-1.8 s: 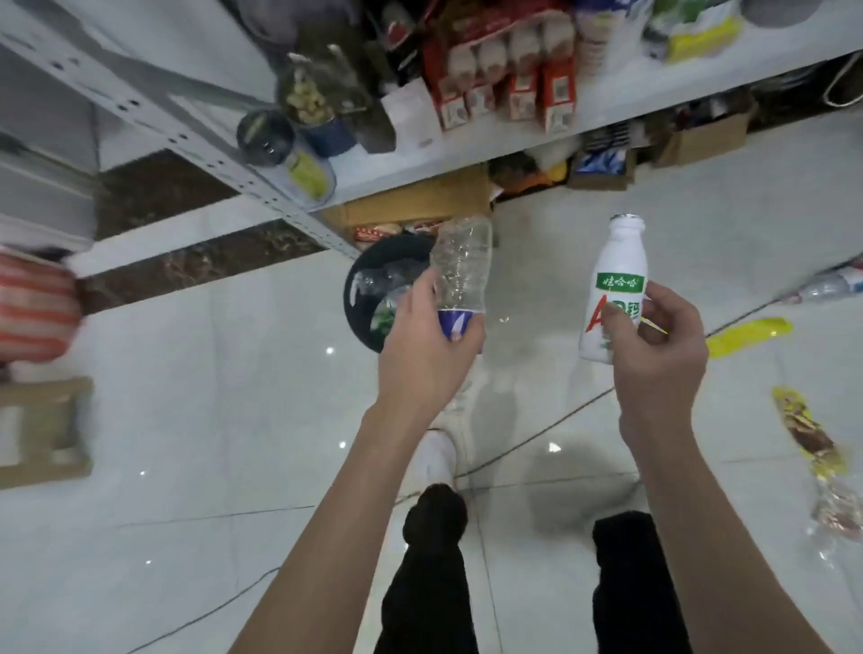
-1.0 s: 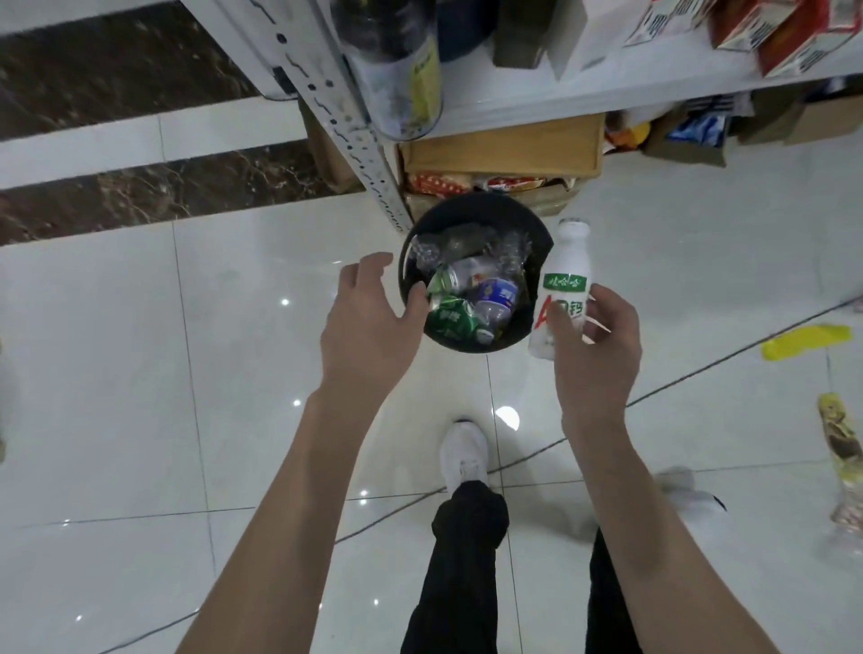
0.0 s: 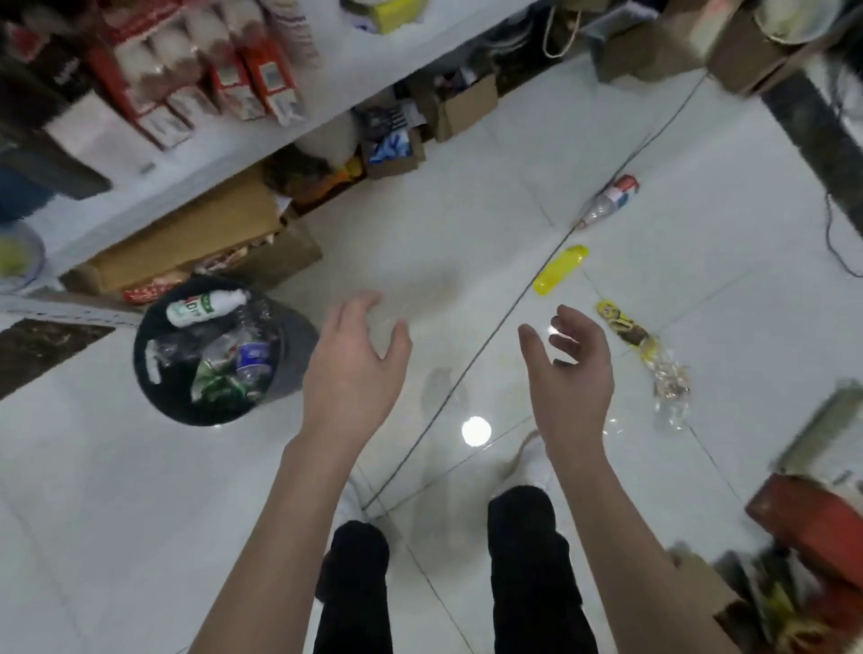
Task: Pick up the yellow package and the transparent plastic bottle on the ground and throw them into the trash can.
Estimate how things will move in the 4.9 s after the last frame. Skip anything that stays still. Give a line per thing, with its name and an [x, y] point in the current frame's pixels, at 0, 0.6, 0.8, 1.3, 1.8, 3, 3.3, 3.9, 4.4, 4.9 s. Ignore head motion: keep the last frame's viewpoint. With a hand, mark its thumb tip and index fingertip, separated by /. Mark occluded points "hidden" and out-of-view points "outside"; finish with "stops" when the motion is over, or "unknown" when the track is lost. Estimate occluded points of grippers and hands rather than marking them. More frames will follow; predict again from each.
plain yellow wrapper: [560, 270] [560, 270] [560, 270] [560, 270] [572, 260] [548, 235] [541, 224] [298, 342] [201, 372] [231, 348]
clear plastic bottle with red label: [608, 202] [608, 202] [608, 202] [608, 202] [608, 202] [630, 217] [650, 188] [394, 254] [263, 345] [195, 354]
left hand: [400, 318]/[377, 290] [719, 238]/[689, 209] [695, 205]/[670, 181] [592, 232]/[580, 217] [577, 262]/[571, 242] [560, 225]/[563, 221] [554, 206]/[567, 191] [243, 318]/[250, 293] [114, 372]/[116, 351] [79, 366]/[82, 353]
right hand: [529, 326]/[558, 308] [840, 296]/[862, 290] [793, 259]/[812, 256] [658, 222]/[672, 219] [622, 227]/[634, 223] [613, 217]/[647, 208] [639, 189]/[677, 173] [352, 264]/[400, 222] [202, 363]/[249, 331] [166, 366]/[217, 332]

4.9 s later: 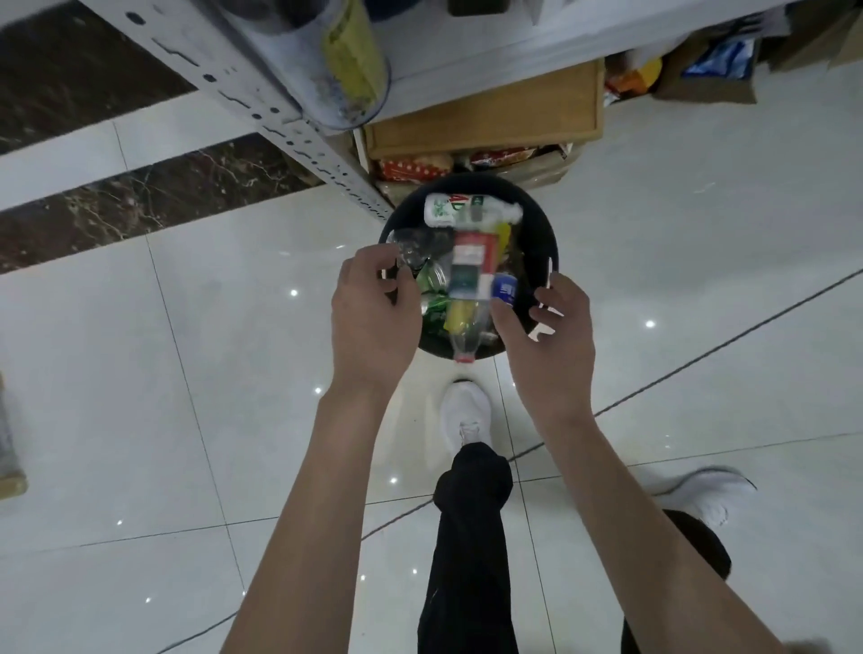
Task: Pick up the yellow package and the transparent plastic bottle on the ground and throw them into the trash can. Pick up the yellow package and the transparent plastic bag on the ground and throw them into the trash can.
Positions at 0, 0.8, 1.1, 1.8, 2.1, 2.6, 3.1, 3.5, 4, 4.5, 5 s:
left hand: [403, 268]/[399, 249] outside outside outside outside outside outside outside outside outside outside
right hand: [496, 303]/[551, 275] outside outside outside outside outside outside outside outside outside outside

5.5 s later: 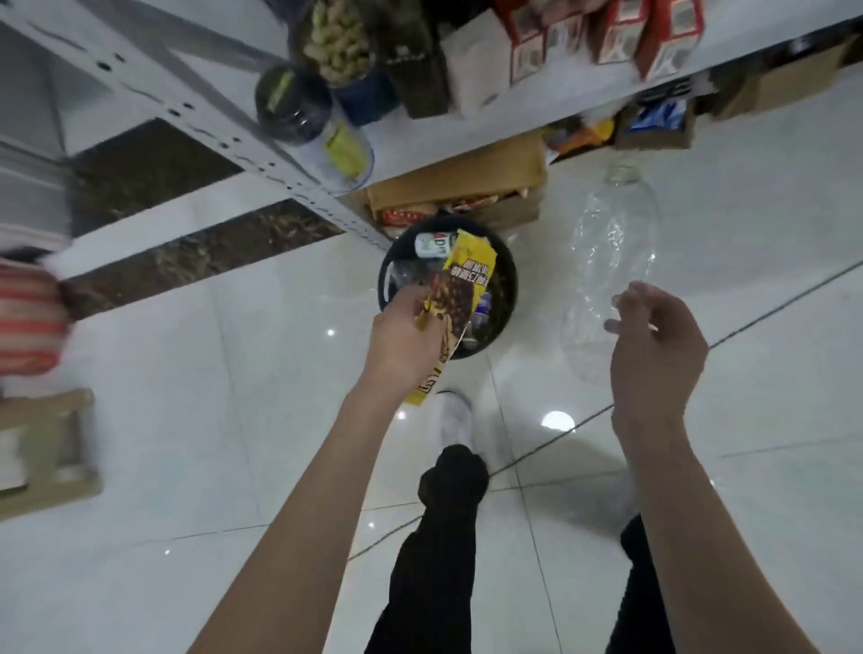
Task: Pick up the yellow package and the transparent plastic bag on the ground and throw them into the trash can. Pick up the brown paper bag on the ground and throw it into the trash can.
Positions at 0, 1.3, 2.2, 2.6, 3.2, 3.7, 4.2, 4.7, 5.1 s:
yellow and brown snack wrapper: [450, 307] [403, 289] stops
clear plastic bottle with green neck ring: [610, 270] [472, 308] stops
left hand: [433, 311]/[436, 291] [458, 284]/[458, 272] outside outside outside outside outside outside outside
right hand: [633, 295]/[627, 292] [572, 331]/[589, 319] outside outside outside outside outside outside outside

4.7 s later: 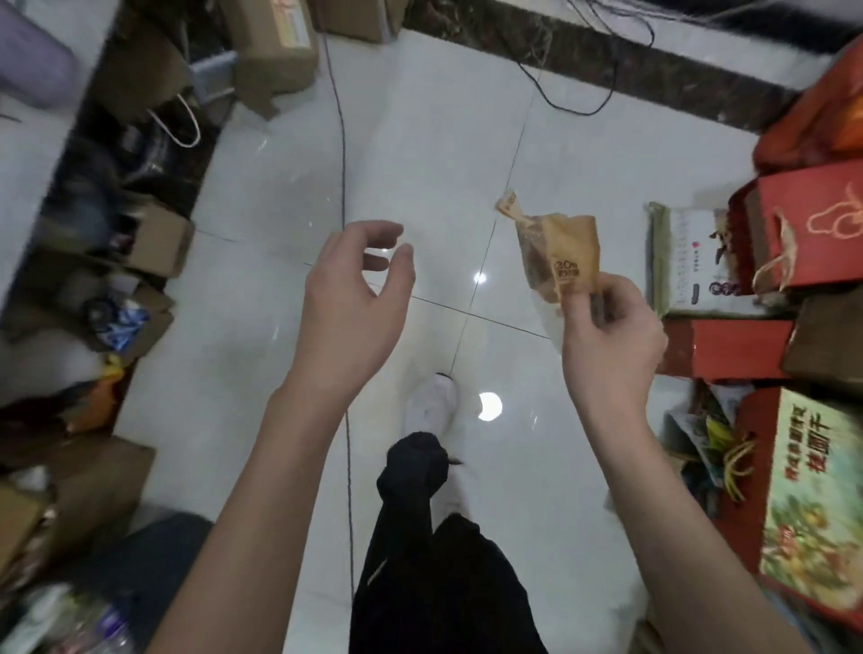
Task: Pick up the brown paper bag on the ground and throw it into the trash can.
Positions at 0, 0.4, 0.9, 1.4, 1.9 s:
brown paper snack bag: [557, 262] [281, 338] outside outside outside
left hand: [401, 245]/[401, 230] [71, 448]/[75, 404] outside outside outside
right hand: [577, 281]/[570, 289] [336, 354]/[332, 359] outside outside outside

